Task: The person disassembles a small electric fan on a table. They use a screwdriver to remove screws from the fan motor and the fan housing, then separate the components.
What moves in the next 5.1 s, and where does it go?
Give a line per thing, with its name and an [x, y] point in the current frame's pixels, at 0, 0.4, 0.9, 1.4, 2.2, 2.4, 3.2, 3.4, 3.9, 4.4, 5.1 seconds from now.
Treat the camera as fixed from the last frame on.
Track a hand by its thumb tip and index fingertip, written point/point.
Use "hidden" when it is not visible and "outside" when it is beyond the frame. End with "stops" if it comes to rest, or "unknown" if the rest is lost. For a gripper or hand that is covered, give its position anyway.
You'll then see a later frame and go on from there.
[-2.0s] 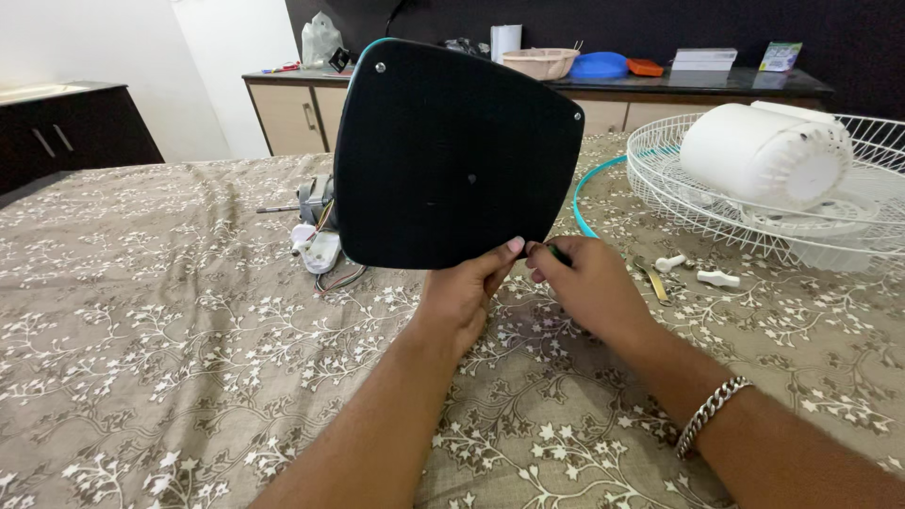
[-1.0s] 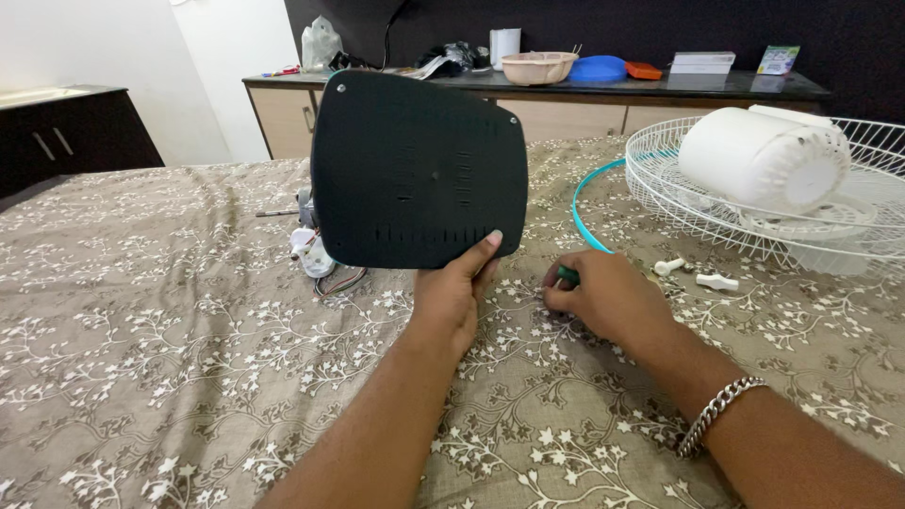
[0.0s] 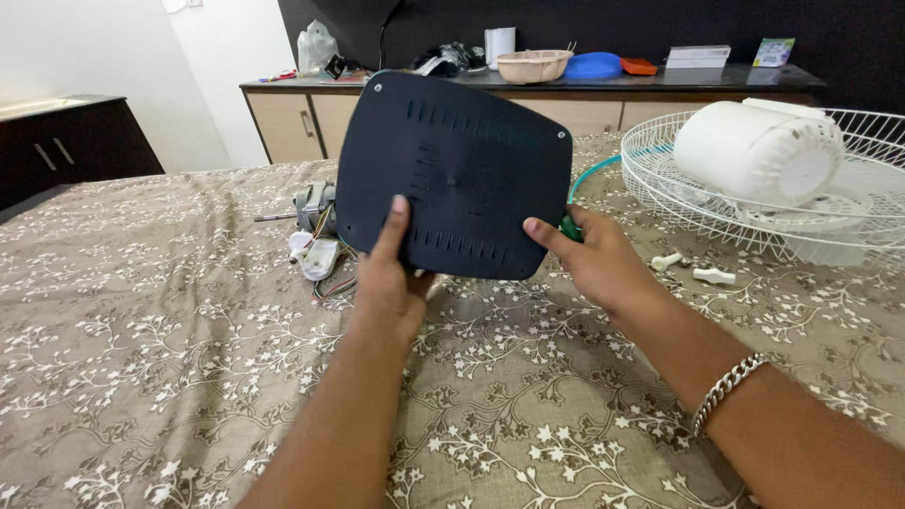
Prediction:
black fan base: [452, 178] [428, 228] [441, 215] [453, 212] [448, 222] [454, 211] [455, 213] [455, 212] [453, 212] [434, 254] [433, 277]
green screwdriver: [570, 228] [553, 238] [550, 286] [622, 267] [470, 220] [441, 223] [419, 208] [419, 212] [414, 202] [396, 185] [380, 177]
left hand: [404, 207]/[399, 220] [355, 212]/[334, 199] [371, 203]/[345, 190] [378, 200]/[352, 175] [375, 188]/[365, 167] [383, 188]/[369, 168] [388, 197]/[369, 160] [387, 191]/[366, 154] [386, 193]/[368, 158] [392, 194]/[367, 155] [370, 198]/[369, 184]
right hand: [527, 222]/[533, 224] [508, 247]/[516, 228] [535, 301]/[538, 291] [612, 278]/[607, 271] [476, 218]/[471, 223] [447, 208]/[416, 227] [423, 195]/[399, 217] [424, 200]/[400, 224] [424, 194]/[400, 216] [412, 191]/[420, 198] [358, 193]/[382, 179]

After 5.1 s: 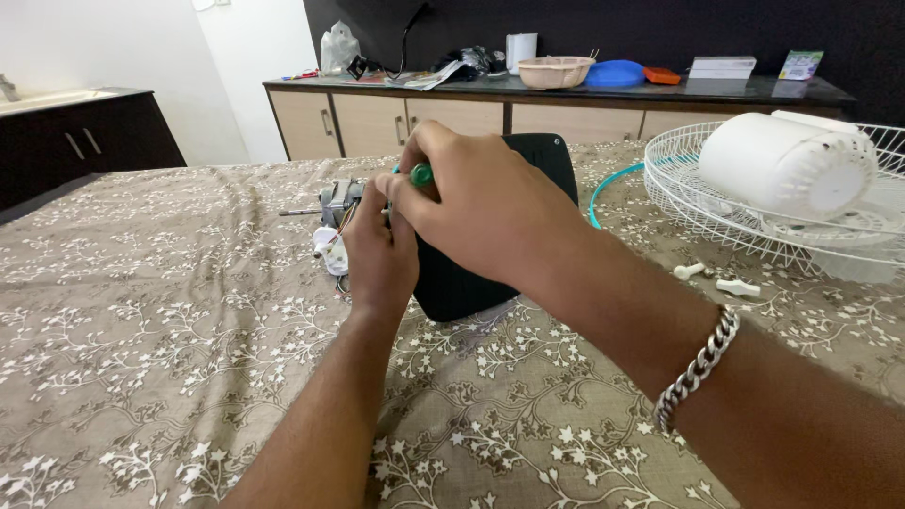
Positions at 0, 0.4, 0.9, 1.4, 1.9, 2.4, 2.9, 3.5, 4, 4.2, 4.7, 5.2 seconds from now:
black fan base: [460, 276] [445, 261] [441, 252] [523, 183] [530, 189] [537, 190] [534, 191] [540, 185] [539, 188] [539, 184] [536, 187] [544, 189]
green screwdriver: [420, 175] [416, 168] [411, 157] [435, 203] [416, 186] [404, 180] hidden hidden [410, 191] [410, 190] [410, 186] [423, 184]
left hand: [403, 196]/[401, 183] [401, 188]/[400, 177] [402, 191]/[378, 158] [406, 187]/[391, 155] [405, 186]/[400, 170] [402, 186]/[397, 174] [409, 187]/[385, 163] [401, 189]/[378, 163] [398, 190]/[396, 180] [398, 192]/[393, 177] [396, 188]/[395, 179] [399, 188]/[391, 171]
right hand: [399, 190]/[421, 177] [389, 179]/[399, 152] [396, 172]/[395, 130] [430, 209]/[419, 186] [408, 191]/[393, 155] [407, 191]/[380, 142] [409, 192]/[380, 149] [401, 202]/[383, 162] [399, 204]/[380, 153] [404, 201]/[382, 164] [401, 196]/[384, 151] [404, 190]/[388, 141]

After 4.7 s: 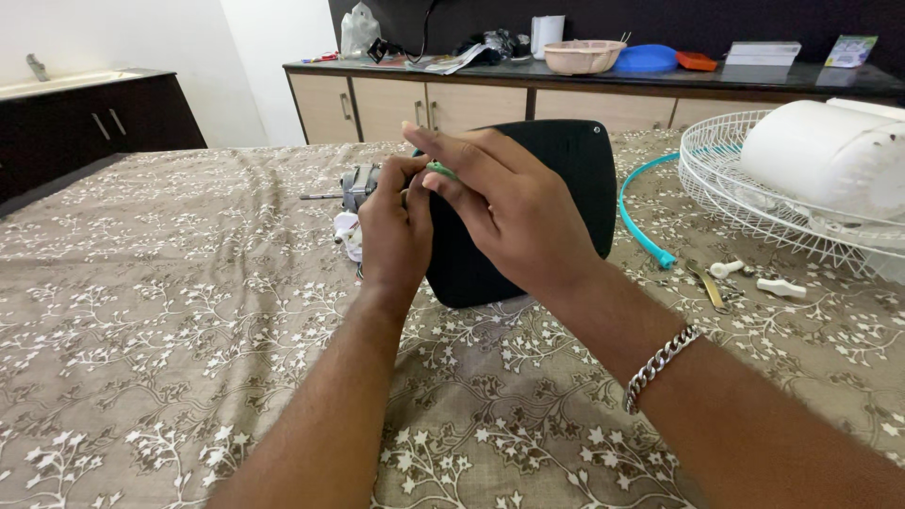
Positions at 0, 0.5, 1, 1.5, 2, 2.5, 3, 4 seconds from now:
black fan base: [571, 175] [579, 177] [552, 167] [473, 246] [512, 232] [512, 231] [506, 234] [573, 180]
green screwdriver: [443, 171] [456, 169] [450, 202] [471, 154] [499, 165] [486, 149] [491, 145] [410, 160]
left hand: [422, 174]/[422, 164] [425, 174]/[417, 156] [416, 176]/[414, 165] [441, 170]/[415, 137] [484, 166]/[451, 116] [498, 161]/[464, 109] [473, 153]/[467, 136] [434, 174]/[427, 165]
right hand: [431, 182]/[417, 131] [434, 175]/[420, 122] [444, 197]/[400, 147] [455, 167]/[461, 143] [503, 162]/[486, 197] [511, 153]/[510, 178] [511, 157]/[504, 148] [411, 166]/[393, 128]

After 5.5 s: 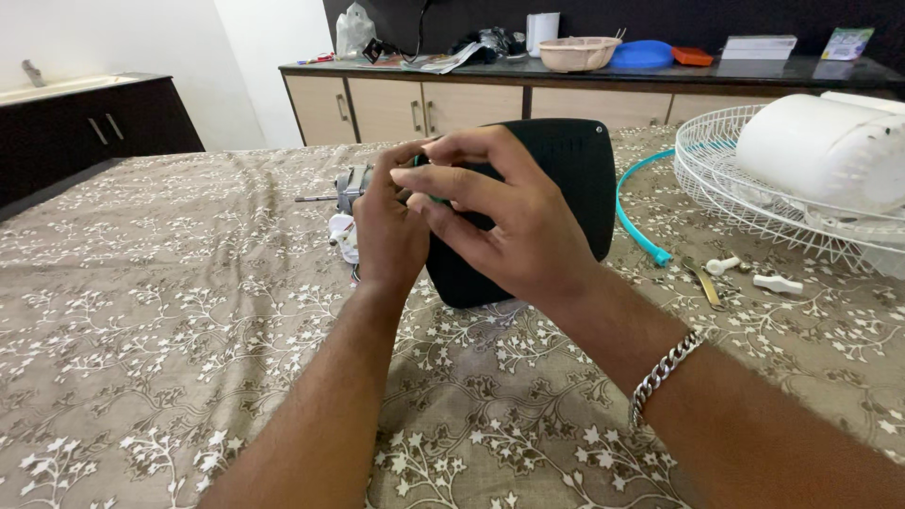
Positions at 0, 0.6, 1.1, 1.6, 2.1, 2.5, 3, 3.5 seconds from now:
black fan base: [563, 178] [573, 173] [476, 252] [476, 242] [464, 250] [467, 252] [463, 251] [457, 250]
green screwdriver: [437, 199] [441, 167] [451, 160] [454, 153] [437, 167] [446, 163] [436, 171] hidden
left hand: [421, 188]/[414, 147] [435, 171]/[420, 145] [434, 174]/[423, 151] [436, 174]/[423, 149] [429, 177]/[419, 151] [425, 178]/[417, 149] stops
right hand: [427, 211]/[410, 178] [464, 180]/[430, 146] [469, 176]/[442, 138] [469, 163]/[451, 127] [453, 183]/[426, 150] [455, 181]/[438, 142] [448, 187]/[431, 157] [461, 190]/[432, 172]

